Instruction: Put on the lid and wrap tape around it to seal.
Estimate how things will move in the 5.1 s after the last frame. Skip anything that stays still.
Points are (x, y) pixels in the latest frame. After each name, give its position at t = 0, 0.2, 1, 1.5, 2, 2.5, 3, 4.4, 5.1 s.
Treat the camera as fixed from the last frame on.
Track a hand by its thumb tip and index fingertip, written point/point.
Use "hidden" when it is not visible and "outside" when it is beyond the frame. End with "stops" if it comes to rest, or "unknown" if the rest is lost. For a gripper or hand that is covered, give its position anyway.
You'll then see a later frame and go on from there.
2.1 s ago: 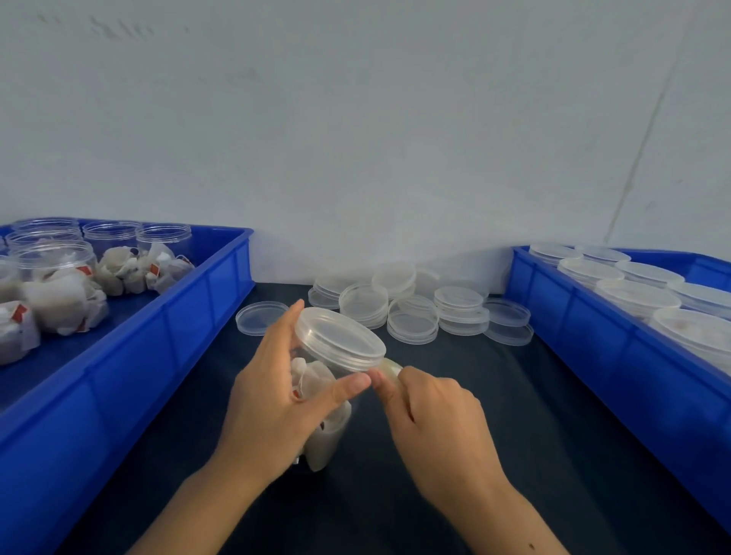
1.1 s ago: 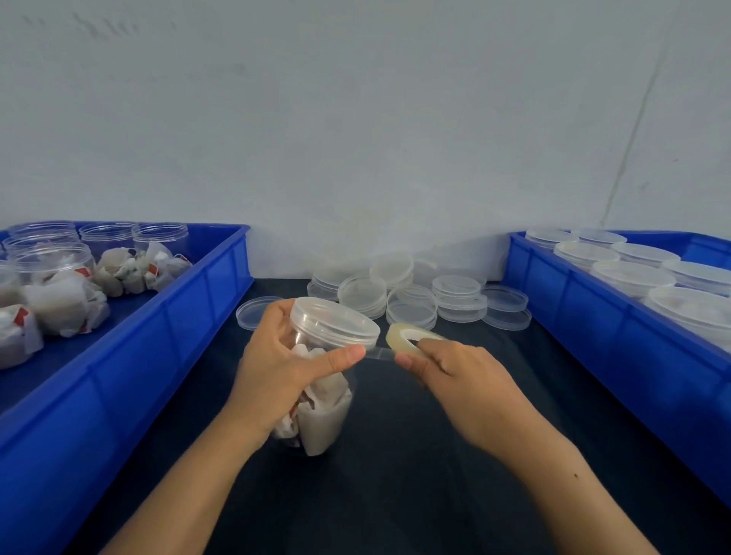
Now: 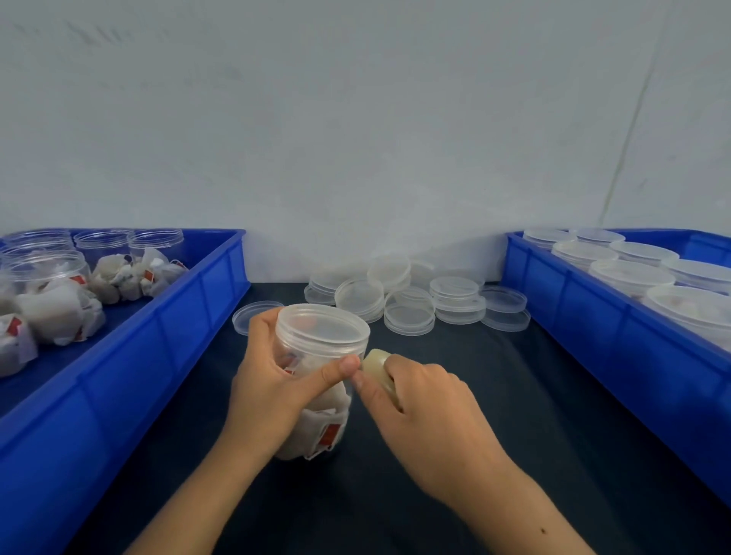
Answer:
clear lidded cup of tea bags: (316, 382) (314, 381) (319, 395) (321, 395) (325, 381) (322, 380) (320, 372) (338, 351) (323, 366)
roll of clear tape: (382, 372) (382, 370) (405, 360) (410, 364) (380, 387) (390, 375) (393, 367) hidden (392, 331)
left hand: (354, 373)/(307, 311) (359, 368)/(316, 311) (345, 371)/(344, 327) (340, 374)/(340, 320) (387, 376)/(334, 310) (387, 386)/(325, 306) (388, 389)/(332, 313) (414, 377)/(331, 283) (391, 358)/(309, 287)
right hand: (346, 366)/(394, 405) (347, 370)/(400, 402) (380, 350)/(377, 339) (378, 348)/(375, 349) (376, 355)/(383, 383) (382, 368)/(398, 410) (379, 377)/(393, 403) (397, 342)/(404, 374) (376, 341)/(393, 370)

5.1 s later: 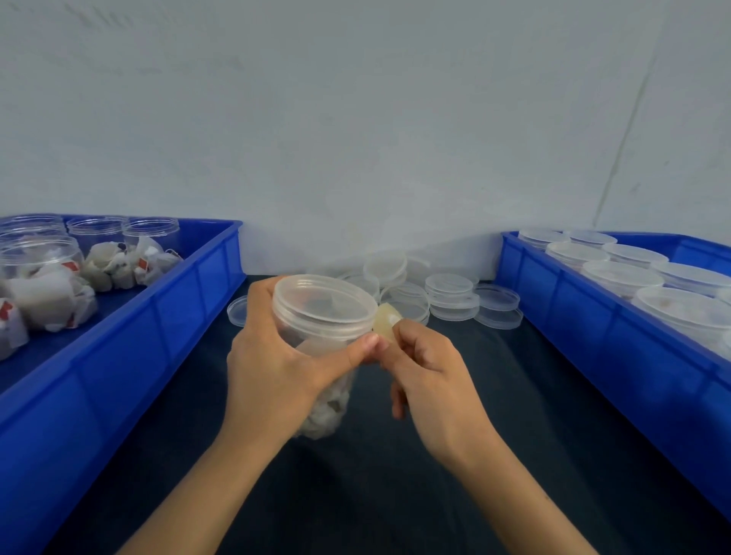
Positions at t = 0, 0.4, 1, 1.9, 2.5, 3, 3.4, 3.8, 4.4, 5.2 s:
clear lidded cup of tea bags: (320, 355) (316, 356) (323, 338) (337, 342) (339, 340) (333, 362) (325, 369) (334, 384) (331, 371) (340, 370)
roll of clear tape: (388, 323) (382, 334) (395, 342) (400, 360) (403, 371) (410, 385) (402, 370) (398, 350) stops
left hand: (388, 348)/(307, 278) (379, 362)/(316, 280) (396, 370)/(328, 276) (405, 371)/(335, 281) (405, 374)/(333, 278) (382, 351)/(330, 283) (372, 366)/(330, 305) (387, 384)/(339, 281) (404, 351)/(343, 300) (417, 360)/(340, 307)
right hand: (373, 333)/(388, 362) (373, 340)/(382, 375) (380, 348)/(387, 383) (390, 352)/(389, 382) (387, 351)/(388, 381) (387, 332)/(384, 361) (383, 336)/(383, 368) (392, 348)/(393, 378) (382, 347)/(397, 383) (389, 348)/(396, 379)

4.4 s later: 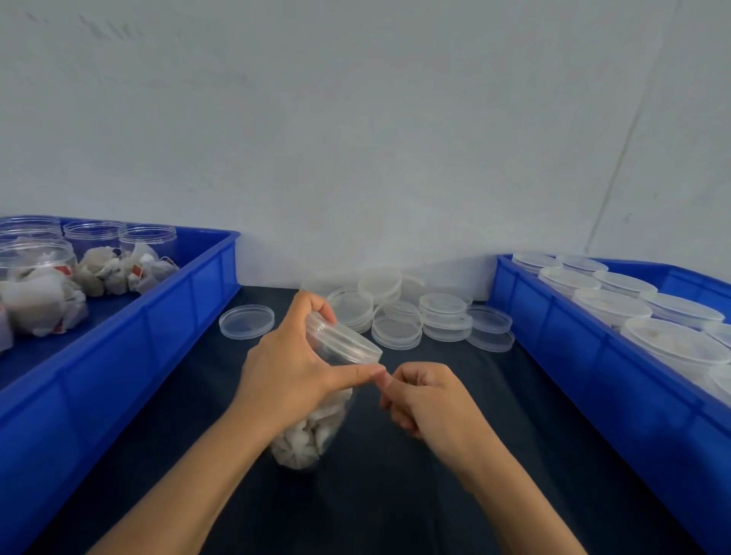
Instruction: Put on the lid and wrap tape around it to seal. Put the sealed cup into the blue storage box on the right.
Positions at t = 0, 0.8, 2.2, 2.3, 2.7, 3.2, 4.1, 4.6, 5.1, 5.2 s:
clear lidded cup of tea bags: (320, 391) (331, 392) (294, 379) (297, 382) (301, 386) (329, 391) (524, 392) outside outside outside
roll of clear tape: (389, 372) (389, 371) (382, 374) (377, 377) (373, 386) (387, 397) stops
left hand: (393, 375)/(335, 319) (406, 385)/(332, 327) (331, 340)/(276, 310) (342, 342)/(278, 315) (327, 346)/(278, 321) (351, 361)/(304, 323) (549, 296)/(441, 264) outside/(722, 199) outside outside
right hand: (372, 368)/(386, 405) (379, 369)/(384, 401) (369, 385)/(372, 396) (361, 389)/(363, 397) (365, 399)/(360, 390) (369, 366)/(352, 337) (512, 323)/(512, 274) outside outside outside

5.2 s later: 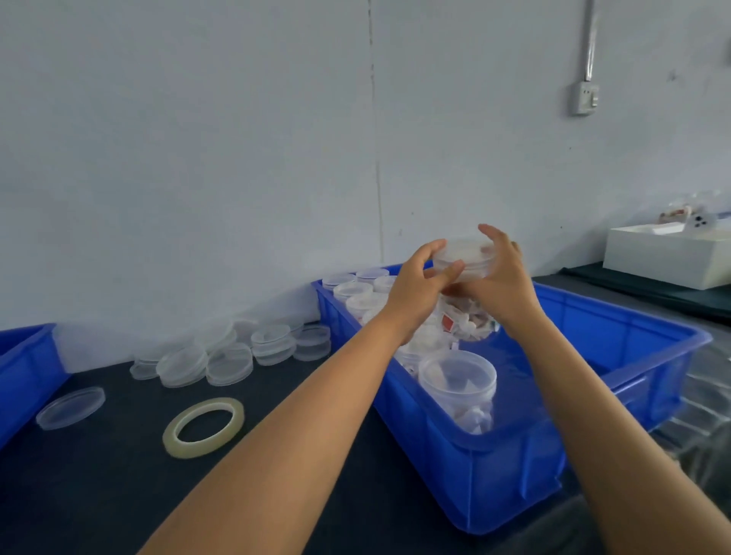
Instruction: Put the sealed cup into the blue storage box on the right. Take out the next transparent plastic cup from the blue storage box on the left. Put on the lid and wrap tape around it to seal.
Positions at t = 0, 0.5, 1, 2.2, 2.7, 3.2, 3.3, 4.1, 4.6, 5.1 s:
clear lidded cup of tea bags: (466, 291) (468, 351) (472, 340) hidden hidden hidden hidden hidden hidden hidden
clear plastic cup of tea bags: hidden hidden hidden outside outside outside outside (84, 445) (102, 434) (79, 430)
left hand: (461, 262)/(445, 242) (449, 332)/(445, 327) (378, 326)/(384, 320) outside outside outside outside (114, 443)/(65, 394) (138, 445)/(89, 407) (123, 429)/(46, 405)
right hand: (441, 280)/(480, 223) (467, 351)/(474, 321) (397, 311)/(408, 292) outside outside outside outside (132, 383)/(130, 396) (174, 356)/(165, 382) (163, 375)/(183, 336)

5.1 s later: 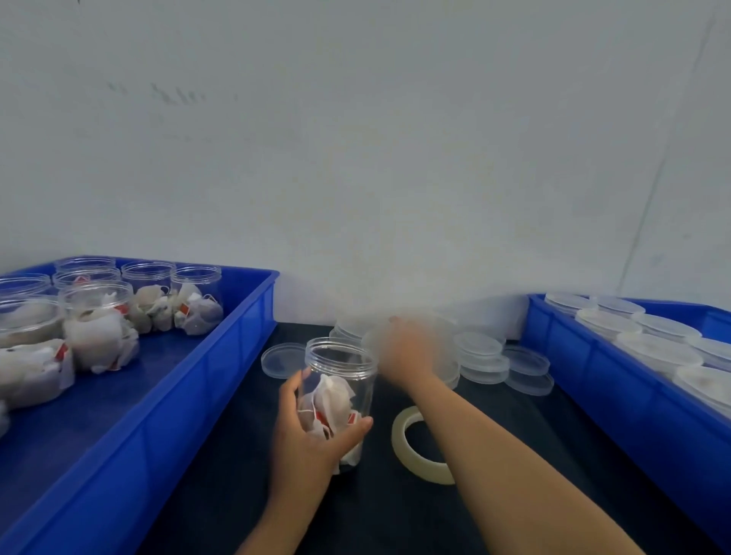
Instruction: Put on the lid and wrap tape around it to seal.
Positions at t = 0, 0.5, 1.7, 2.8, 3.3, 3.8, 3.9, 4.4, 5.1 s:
clear plastic cup of tea bags: (336, 406) (336, 403) (403, 427) (398, 418) (409, 432) (404, 424) (410, 427) (419, 425) (357, 418)
translucent round plastic lid: hidden hidden (451, 408) (451, 411) (473, 431) (454, 412) (459, 409) (457, 401) (345, 366)
left hand: (370, 419)/(309, 365) (370, 425)/(307, 366) (423, 493)/(383, 400) (419, 454)/(369, 375) (416, 448)/(376, 385) (400, 423)/(369, 385) (406, 427)/(381, 389) (423, 467)/(383, 372) (390, 437)/(321, 387)
right hand: (371, 356)/(392, 319) (365, 357)/(395, 311) (450, 394)/(442, 355) (442, 382)/(428, 351) (465, 388)/(434, 336) (439, 407)/(435, 360) (449, 395)/(437, 352) (447, 378)/(430, 353) (408, 445)/(415, 445)

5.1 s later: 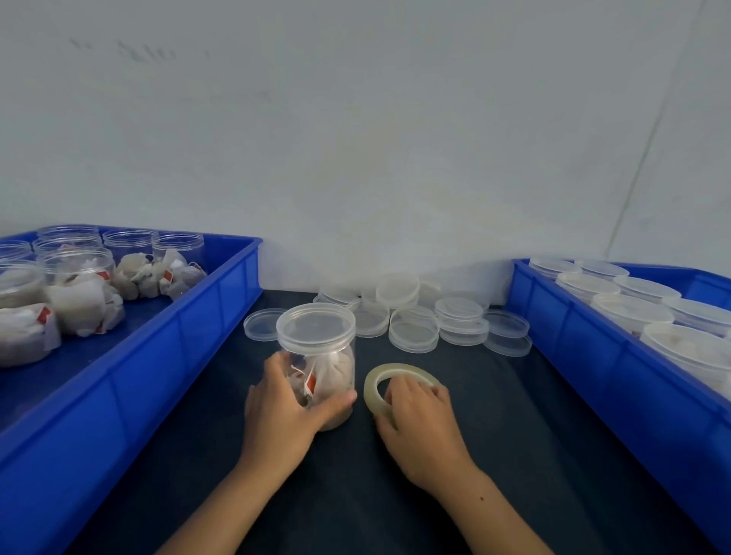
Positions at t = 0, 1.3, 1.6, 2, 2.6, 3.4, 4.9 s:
roll of clear tape: (402, 391) (391, 393) (378, 401) (398, 394) (408, 349) hidden (426, 382)
clear plastic cup of tea bags: (320, 372) (315, 365) (315, 365) (315, 365) (315, 365) (310, 373) (352, 413)
translucent round plastic lid: (315, 325) (315, 325) (315, 325) (315, 325) (315, 325) (313, 324) (371, 352)
left hand: (356, 391)/(294, 346) (360, 394)/(360, 397) (356, 391)/(357, 394) (338, 367)/(337, 374) (307, 357)/(301, 359) (304, 347)/(280, 349) (366, 402)/(347, 373)
right hand: (377, 399)/(384, 399) (366, 436)/(380, 369) (369, 417)/(357, 386) (388, 387)/(378, 392) (356, 344)/(369, 362) (350, 335)/(354, 344) (414, 355)/(420, 339)

